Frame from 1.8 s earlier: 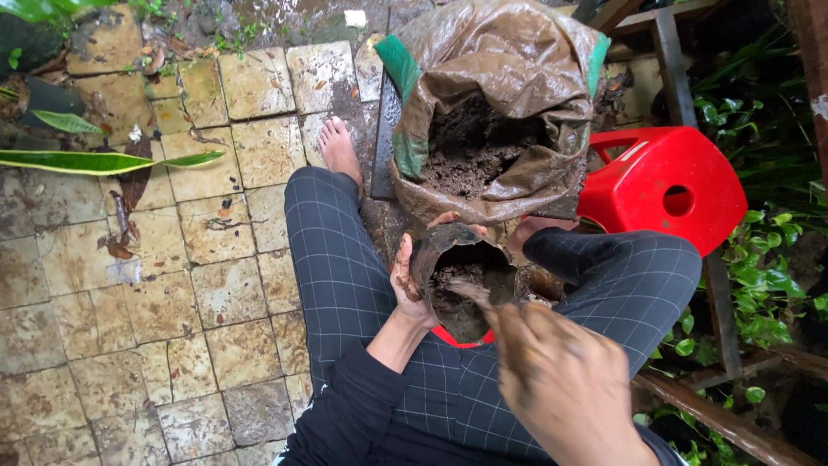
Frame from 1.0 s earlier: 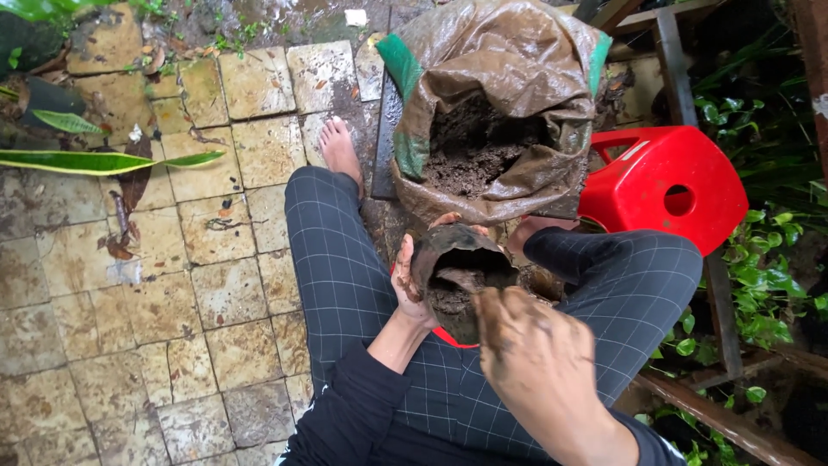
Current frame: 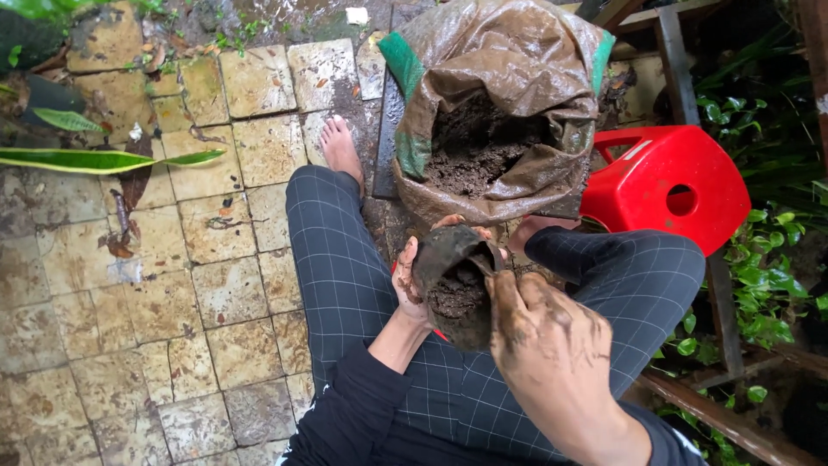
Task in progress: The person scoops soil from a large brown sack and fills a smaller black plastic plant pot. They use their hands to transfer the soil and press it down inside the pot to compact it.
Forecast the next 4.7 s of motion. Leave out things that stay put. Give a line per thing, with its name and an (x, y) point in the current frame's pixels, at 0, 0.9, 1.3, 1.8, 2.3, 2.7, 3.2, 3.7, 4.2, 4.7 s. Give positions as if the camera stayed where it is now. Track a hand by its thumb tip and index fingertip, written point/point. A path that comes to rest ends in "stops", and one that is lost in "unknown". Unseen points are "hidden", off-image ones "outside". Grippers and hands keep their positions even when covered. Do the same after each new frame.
muddy metal spoon: (489, 276) (516, 291) (502, 277) (486, 273) (474, 302) (479, 309) (506, 285) (491, 275) (487, 292) (492, 310)
right hand: (506, 306)/(510, 301) (533, 302)/(549, 317) (517, 287)/(525, 301) (499, 289)/(499, 279) (505, 342)/(493, 313) (525, 364)/(504, 337) (535, 317)/(526, 309) (506, 311)/(501, 279) (516, 322)/(511, 324) (527, 346)/(513, 318)

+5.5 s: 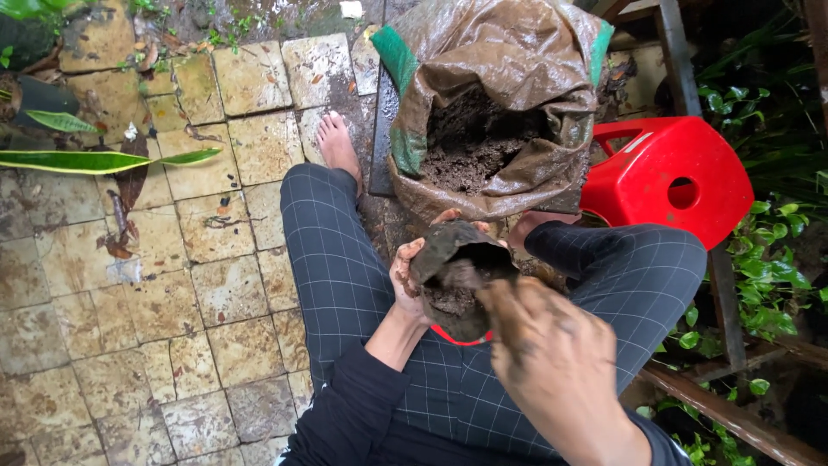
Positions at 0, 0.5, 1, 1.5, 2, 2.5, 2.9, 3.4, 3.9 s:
muddy metal spoon: (475, 285) (475, 278) (485, 289) (468, 311) (475, 284) (496, 283) (503, 290) (545, 153) (523, 136)
left hand: (420, 244)/(457, 215) (422, 240)/(457, 214) (420, 237)/(456, 213) (419, 235)/(453, 211) (418, 236)/(452, 211) (415, 232)/(449, 206) (416, 231)/(449, 209) (410, 231)/(454, 207) (406, 228)/(449, 203)
right hand: (489, 302)/(495, 303) (496, 307)/(497, 302) (513, 314)/(514, 324) (498, 351)/(482, 318) (506, 316)/(501, 303) (533, 325)/(521, 299) (538, 317)/(544, 303) (558, 164)/(571, 181) (536, 127)/(546, 133)

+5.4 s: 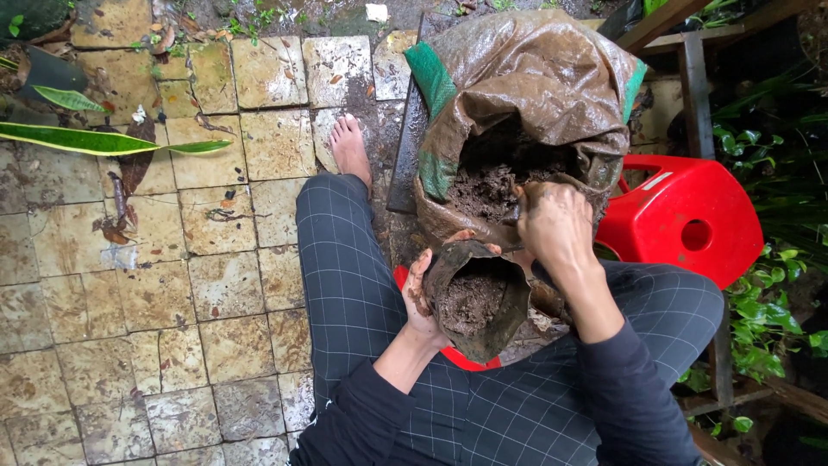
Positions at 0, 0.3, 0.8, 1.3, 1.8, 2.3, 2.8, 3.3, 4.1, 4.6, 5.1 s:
muddy metal spoon: (515, 207) (515, 196) (498, 189) (501, 187) (496, 189) (535, 188) (574, 262) (507, 307) (510, 311) (514, 329) (509, 319)
left hand: (427, 256)/(471, 233) (427, 256)/(471, 231) (431, 252)/(473, 231) (441, 245)/(469, 231) (427, 251)/(459, 235) (420, 253)/(460, 230) (423, 256)/(463, 230) (419, 255)/(460, 228) (419, 254)/(463, 233) (431, 265)/(468, 237) (432, 268)/(473, 240)
right hand: (518, 192)/(524, 207) (521, 183)/(525, 204) (507, 190)/(506, 205) (510, 186)/(511, 197) (507, 187)/(505, 204) (557, 195)/(543, 213) (610, 279)/(591, 294) (528, 334)/(539, 318) (537, 343)/(546, 336) (538, 356)/(547, 359) (532, 359)/(526, 342)

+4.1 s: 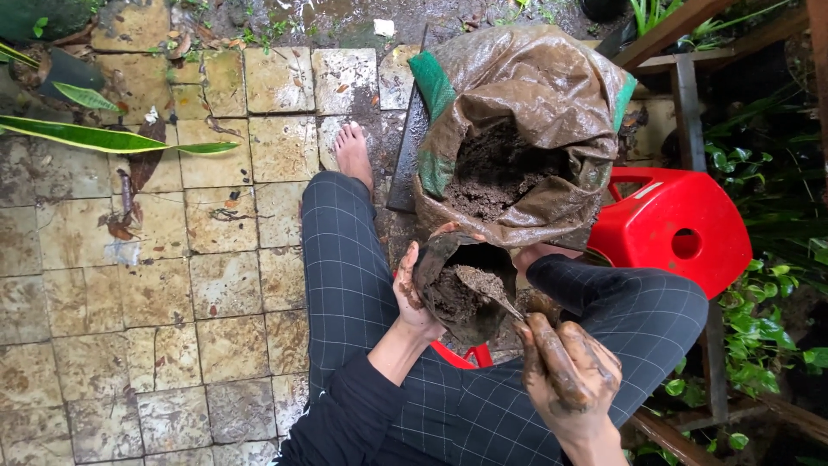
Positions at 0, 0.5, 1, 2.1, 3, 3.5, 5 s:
muddy metal spoon: (499, 298) (503, 314) (499, 306) (485, 329) (493, 316) (517, 300) (496, 319)
left hand: (415, 245)/(458, 226) (426, 255)/(462, 231) (427, 257)/(466, 233) (430, 254)/(468, 233) (424, 255)/(462, 231) (428, 252)/(465, 231) (437, 253)/(474, 234)
right hand: (524, 328)/(533, 321) (525, 339)/(533, 342) (520, 343)/(515, 328) (507, 362)/(504, 346) (503, 343)/(514, 336) (528, 331)/(529, 338) (522, 365)/(506, 335)

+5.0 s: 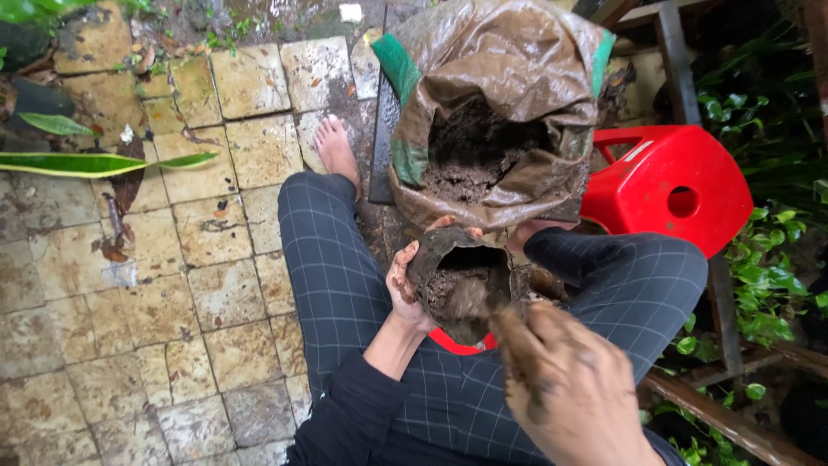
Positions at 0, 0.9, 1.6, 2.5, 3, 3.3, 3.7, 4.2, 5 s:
muddy metal spoon: (481, 308) (470, 288) (468, 314) (484, 276) (494, 280) (478, 302) (490, 292) (487, 281) (495, 292)
left hand: (416, 246)/(453, 222) (412, 246)/(447, 222) (415, 246)/(454, 223) (416, 246)/(452, 222) (404, 246)/(449, 217) (407, 246)/(443, 218) (406, 244)/(440, 219) (400, 248)/(440, 217) (398, 246)/(437, 218)
right hand: (511, 353)/(493, 323) (500, 338)/(479, 301) (499, 354)/(486, 310) (500, 319)/(505, 290) (511, 322)/(505, 311) (500, 348)/(489, 322) (514, 320)/(510, 311) (519, 316)/(521, 306) (520, 335)/(534, 332)

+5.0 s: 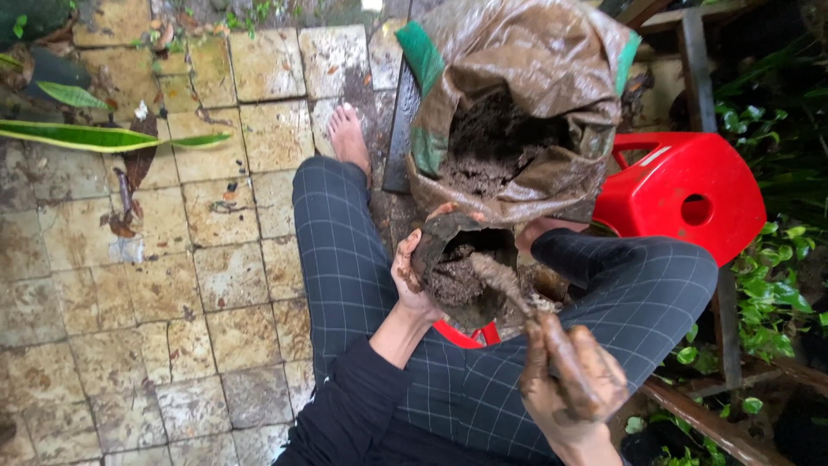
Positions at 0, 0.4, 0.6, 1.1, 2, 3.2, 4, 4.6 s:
muddy metal spoon: (510, 287) (501, 291) (508, 278) (515, 274) (501, 273) (502, 268) (481, 312) (503, 288)
left hand: (415, 236)/(455, 211) (424, 239)/(461, 215) (421, 239)/(461, 215) (424, 239)/(464, 216) (422, 236)/(454, 216) (433, 237)/(471, 216) stops
right hand: (532, 331)/(548, 329) (518, 317)/(518, 316) (530, 311)/(535, 314) (529, 298)/(532, 308) (512, 304)/(517, 305) (514, 288)/(518, 278) (486, 340)/(488, 311) (510, 311)/(514, 303)

